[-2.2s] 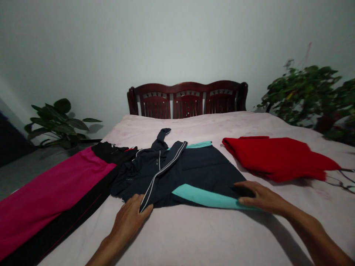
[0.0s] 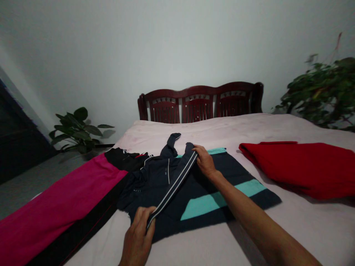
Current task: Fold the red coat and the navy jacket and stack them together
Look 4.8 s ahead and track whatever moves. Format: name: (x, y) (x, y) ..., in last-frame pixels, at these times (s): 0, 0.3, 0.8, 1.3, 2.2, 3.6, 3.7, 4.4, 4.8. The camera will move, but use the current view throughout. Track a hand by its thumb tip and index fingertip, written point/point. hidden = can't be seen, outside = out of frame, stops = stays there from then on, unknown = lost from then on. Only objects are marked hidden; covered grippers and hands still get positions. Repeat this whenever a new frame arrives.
navy jacket with teal panels: (191, 188) (191, 188) (189, 190) (189, 189) (201, 207) (200, 208) (200, 209) (203, 211) (203, 213)
left hand: (153, 219)/(158, 210) (152, 216)/(152, 213) (143, 221)/(152, 214) (188, 210)/(189, 194) (171, 259)/(191, 250) (167, 170)/(163, 167) (167, 171)/(164, 167) (165, 185)/(168, 183) (173, 176)/(167, 185)
right hand: (200, 157)/(192, 151) (238, 177)/(234, 175) (262, 206)/(250, 200) (219, 194)/(214, 180) (274, 199)/(281, 199) (208, 167)/(208, 160) (209, 167)/(209, 160) (233, 176)/(228, 178) (233, 184)/(221, 180)

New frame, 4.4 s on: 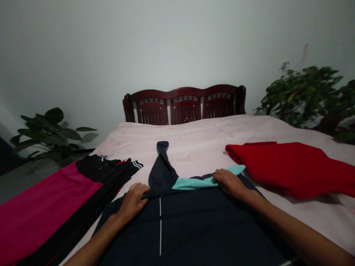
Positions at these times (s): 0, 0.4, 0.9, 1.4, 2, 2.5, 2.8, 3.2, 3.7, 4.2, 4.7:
navy jacket with teal panels: (189, 222) (187, 225) (194, 229) (195, 231) (191, 228) (191, 228) (191, 227) (190, 230) (190, 233) (190, 233) (189, 230)
left hand: (146, 196)/(150, 193) (156, 184)/(149, 196) (174, 215)/(184, 211) (167, 228)/(181, 221) (146, 192)/(149, 195) (146, 184)/(148, 189) (146, 184)/(147, 190) (147, 190)/(147, 195) (148, 188)/(145, 193) (145, 188)/(143, 193) (162, 216)/(169, 202)
right hand: (219, 180)/(214, 182) (219, 189)/(207, 184) (188, 171)/(188, 162) (164, 176)/(166, 170) (228, 169)/(224, 170) (245, 163)/(243, 159) (240, 163)/(240, 158) (242, 169)/(242, 163) (213, 186)/(223, 185) (194, 198)/(195, 199) (238, 192)/(236, 195)

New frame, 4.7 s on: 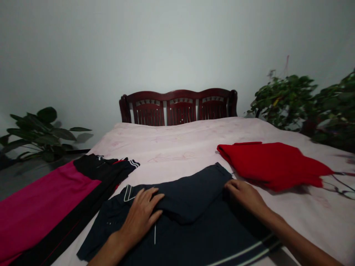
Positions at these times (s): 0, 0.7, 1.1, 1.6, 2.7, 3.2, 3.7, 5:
navy jacket with teal panels: (182, 219) (184, 222) (181, 226) (174, 224) (181, 220) (181, 224) (181, 222) (197, 223)
left hand: (158, 208)/(164, 195) (135, 204)/(143, 198) (118, 213)/(110, 197) (111, 195)/(116, 185) (153, 202)/(143, 190) (150, 204)/(151, 190) (175, 202)/(174, 187) (252, 222)/(239, 195)
right hand: (225, 186)/(224, 188) (208, 179)/(207, 171) (170, 211)/(171, 193) (163, 221)/(165, 204) (222, 176)/(226, 175) (229, 183)/(231, 182) (232, 186)/(237, 186) unknown

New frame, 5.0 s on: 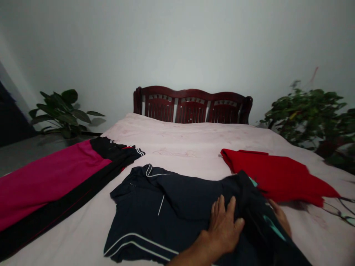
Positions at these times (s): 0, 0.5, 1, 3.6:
navy jacket with teal panels: (191, 213) (179, 209) (161, 209) (146, 201)

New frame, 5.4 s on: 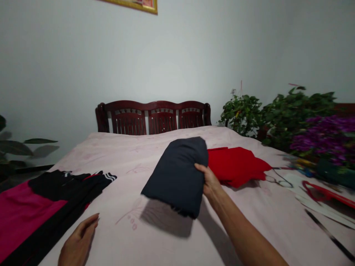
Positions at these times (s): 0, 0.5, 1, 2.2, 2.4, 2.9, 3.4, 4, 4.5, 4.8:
navy jacket with teal panels: (179, 174) (213, 166) (237, 160) stops
left hand: (95, 221)/(97, 216) (98, 222)/(101, 218) (104, 225)/(109, 216) (115, 245)/(117, 226) stops

